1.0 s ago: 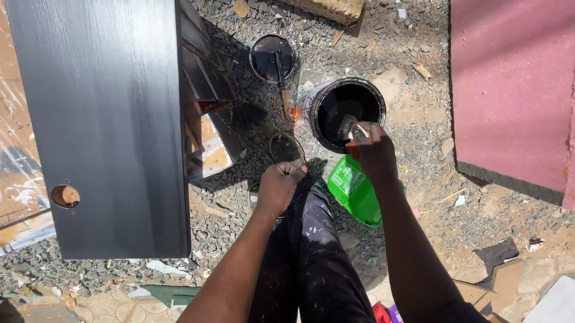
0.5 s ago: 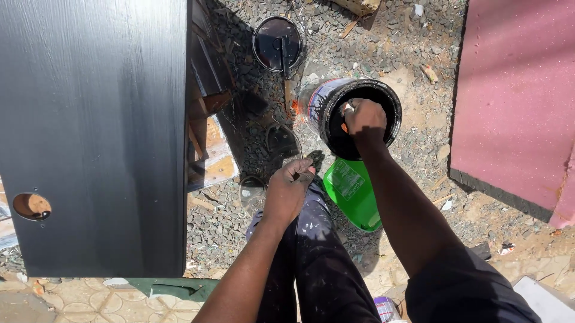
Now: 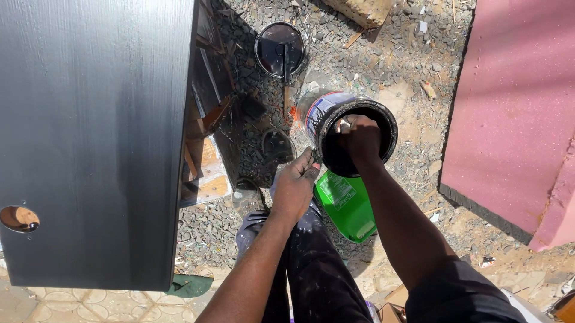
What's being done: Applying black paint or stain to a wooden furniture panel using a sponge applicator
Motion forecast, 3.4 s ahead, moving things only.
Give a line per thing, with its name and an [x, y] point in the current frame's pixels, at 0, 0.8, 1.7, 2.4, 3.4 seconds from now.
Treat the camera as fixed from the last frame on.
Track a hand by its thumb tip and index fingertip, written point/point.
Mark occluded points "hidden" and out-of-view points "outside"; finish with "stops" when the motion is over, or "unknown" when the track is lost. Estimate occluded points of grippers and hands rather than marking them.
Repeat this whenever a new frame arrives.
paint-soaked sponge applicator: [343, 128] [360, 153] [224, 156] outside outside
left hand: [314, 168]/[307, 148] [320, 165]/[316, 149] outside outside [12, 196]/outside
right hand: [348, 122]/[349, 127] [350, 135]/[352, 140] [227, 166]/[218, 132] outside unknown

